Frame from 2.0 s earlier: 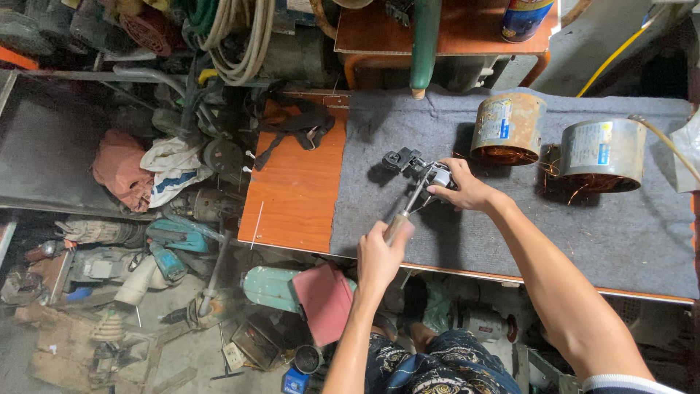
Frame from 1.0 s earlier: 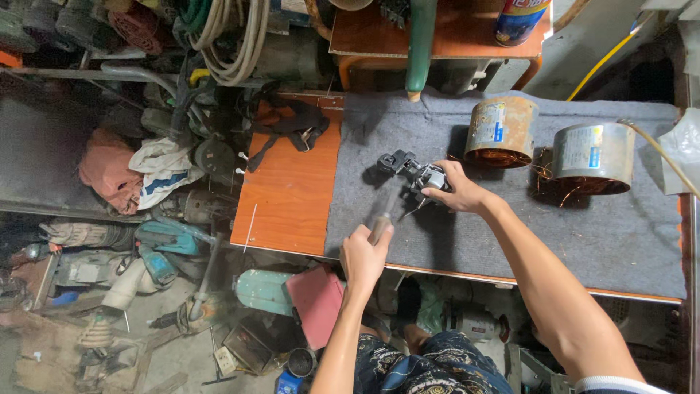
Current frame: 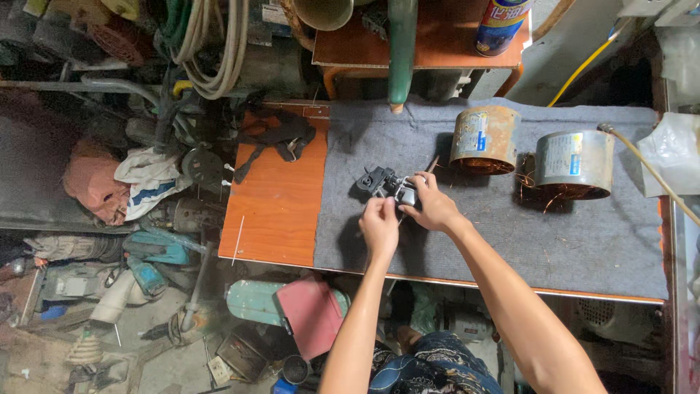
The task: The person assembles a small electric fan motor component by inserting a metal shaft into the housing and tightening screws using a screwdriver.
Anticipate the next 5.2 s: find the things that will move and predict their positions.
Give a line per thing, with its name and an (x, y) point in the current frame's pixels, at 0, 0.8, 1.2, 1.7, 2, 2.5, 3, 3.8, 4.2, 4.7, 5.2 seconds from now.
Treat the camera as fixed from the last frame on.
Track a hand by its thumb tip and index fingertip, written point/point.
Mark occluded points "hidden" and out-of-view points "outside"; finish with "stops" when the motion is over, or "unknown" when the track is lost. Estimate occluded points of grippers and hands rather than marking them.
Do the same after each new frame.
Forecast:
left hand: (385, 198)/(384, 204) (398, 193)/(392, 196) (401, 201)/(392, 192) (398, 192)/(394, 195) (401, 192)/(394, 198) (400, 195)/(392, 193) (402, 198)/(392, 192) (400, 196)/(394, 193) (398, 194)/(396, 195) (398, 206)/(397, 199) (402, 196)/(397, 200)

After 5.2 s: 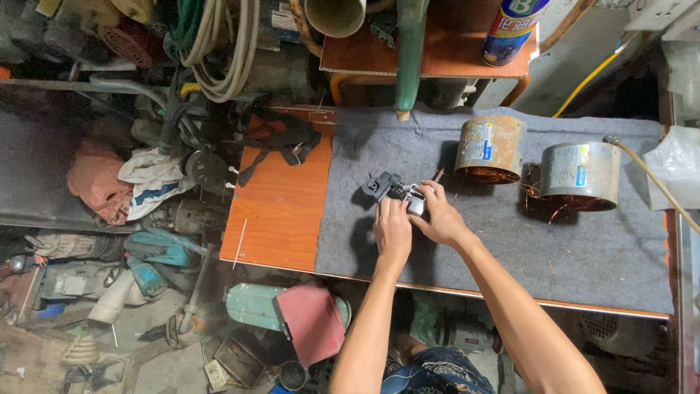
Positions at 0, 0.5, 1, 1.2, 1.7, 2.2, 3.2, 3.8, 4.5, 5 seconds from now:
left hand: (407, 203)/(402, 207) (405, 208)/(402, 204) (405, 211)/(403, 204) (407, 202)/(401, 206) (408, 202)/(402, 207) (407, 203)/(402, 209) (406, 206)/(398, 206) (401, 202)/(396, 207) (364, 207)/(363, 213) (420, 245)/(392, 226)

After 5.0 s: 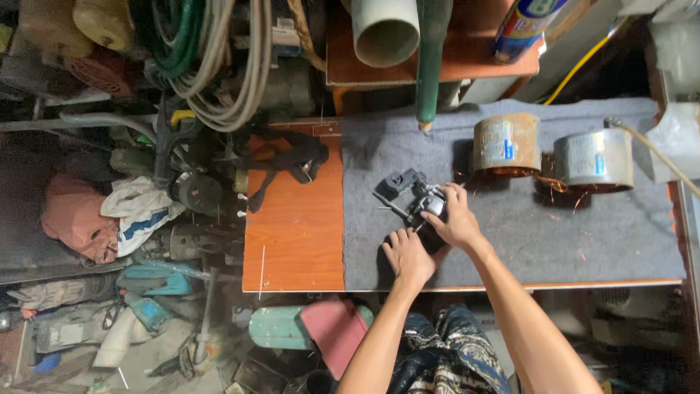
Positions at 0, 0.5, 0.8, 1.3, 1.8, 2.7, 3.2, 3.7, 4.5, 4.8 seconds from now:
small silver fan motor with black gearbox: (431, 204) (429, 203) (435, 202) (438, 200) (433, 184) (435, 181) (437, 181) (439, 184) stops
screwdriver with brown wooden handle: (409, 220) (411, 215) (393, 213) (388, 232) (416, 229) (421, 225) (429, 224) (428, 225) stops
left hand: (447, 249)/(415, 232) (434, 228)/(409, 229) (404, 229)/(397, 238) (394, 247)/(388, 258) (414, 246)/(406, 245) (421, 241)/(412, 242) (426, 245)/(419, 233) (430, 245)/(416, 242) (421, 232)/(419, 252) (425, 242)/(410, 243)
right hand: (424, 215)/(441, 187) (421, 217)/(440, 182) (427, 218)/(456, 183) (431, 211)/(453, 194) (427, 198)/(450, 187) (446, 186)/(451, 179) (445, 187)/(448, 184) (448, 192)/(455, 178) (430, 230)/(419, 229) (432, 228)/(420, 225)

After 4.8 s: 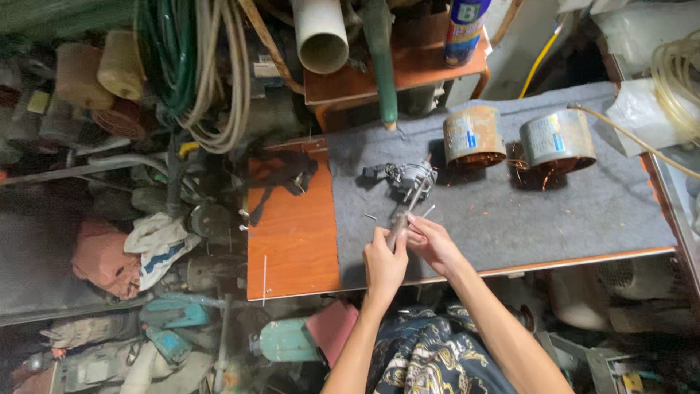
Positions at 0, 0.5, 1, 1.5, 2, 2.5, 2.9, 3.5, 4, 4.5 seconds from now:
left hand: (405, 229)/(392, 233) (405, 225)/(399, 237) (402, 218)/(390, 228) (421, 238)/(398, 243) (416, 229)/(406, 238) (401, 229)/(391, 234) (398, 230)/(403, 242) (401, 228)/(395, 242) (398, 225)/(408, 244) (417, 236)/(400, 240)
right hand: (415, 219)/(405, 219) (414, 221)/(400, 223) (412, 208)/(404, 207) (410, 206)/(405, 211) (415, 208)/(409, 210) (404, 211)/(406, 214) (405, 215)/(402, 214) stops

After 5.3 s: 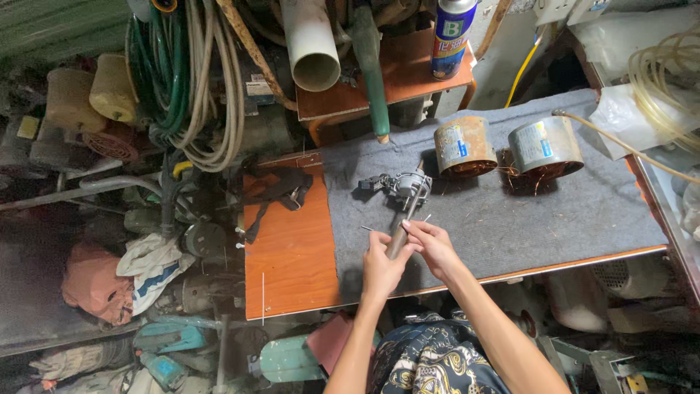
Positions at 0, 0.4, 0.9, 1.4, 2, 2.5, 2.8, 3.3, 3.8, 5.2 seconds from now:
screwdriver with brown wooden handle: (406, 222) (406, 224) (408, 227) (401, 232) (355, 233) (360, 228) stops
short metal screw: (366, 229) (366, 229) (366, 229) (366, 229) (366, 229) (405, 212) hidden hidden hidden hidden
left hand: (410, 249)/(394, 247) (410, 240)/(395, 247) (401, 233)/(402, 252) (403, 241)/(417, 262) (368, 243)/(368, 252) (395, 212)/(388, 220) (423, 197)/(415, 201) stops
right hand: (408, 224)/(402, 225) (414, 228)/(404, 230) (418, 229)/(409, 230) (411, 233)/(401, 237) (380, 250)/(372, 243) (419, 222)/(411, 218) (439, 213)/(431, 210) (435, 212)/(427, 206) (432, 209)/(425, 202) (424, 206)/(430, 187)

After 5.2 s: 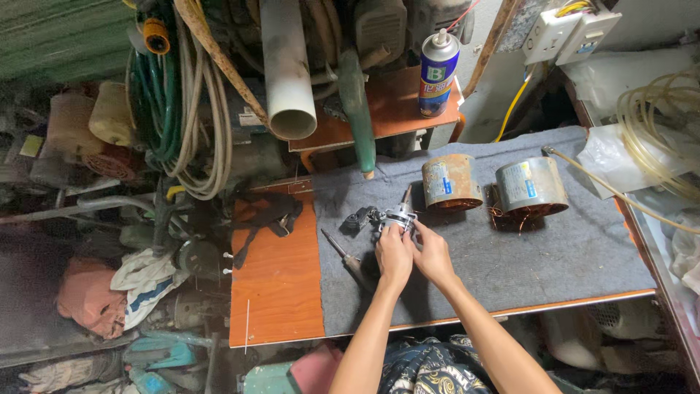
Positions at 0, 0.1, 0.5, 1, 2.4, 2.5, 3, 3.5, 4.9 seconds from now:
small silver fan motor with black gearbox: (398, 221) (396, 222) (397, 220) (397, 221) (397, 222) (396, 223) (383, 219) stops
left hand: (408, 231)/(402, 231) (407, 231)/(402, 234) (412, 228)/(406, 236) (403, 227)/(405, 236) (406, 230)/(405, 232) (400, 231)/(401, 235) (388, 229)/(387, 233) (385, 225)/(385, 232) (389, 227)/(394, 237)
right hand: (409, 238)/(416, 219) (406, 235)/(415, 217) (412, 230)/(413, 214) (411, 230)/(415, 216) (410, 232)/(413, 214) (408, 234)/(412, 216) (393, 233)/(403, 232) (395, 234)/(405, 230) (398, 233)/(404, 222)

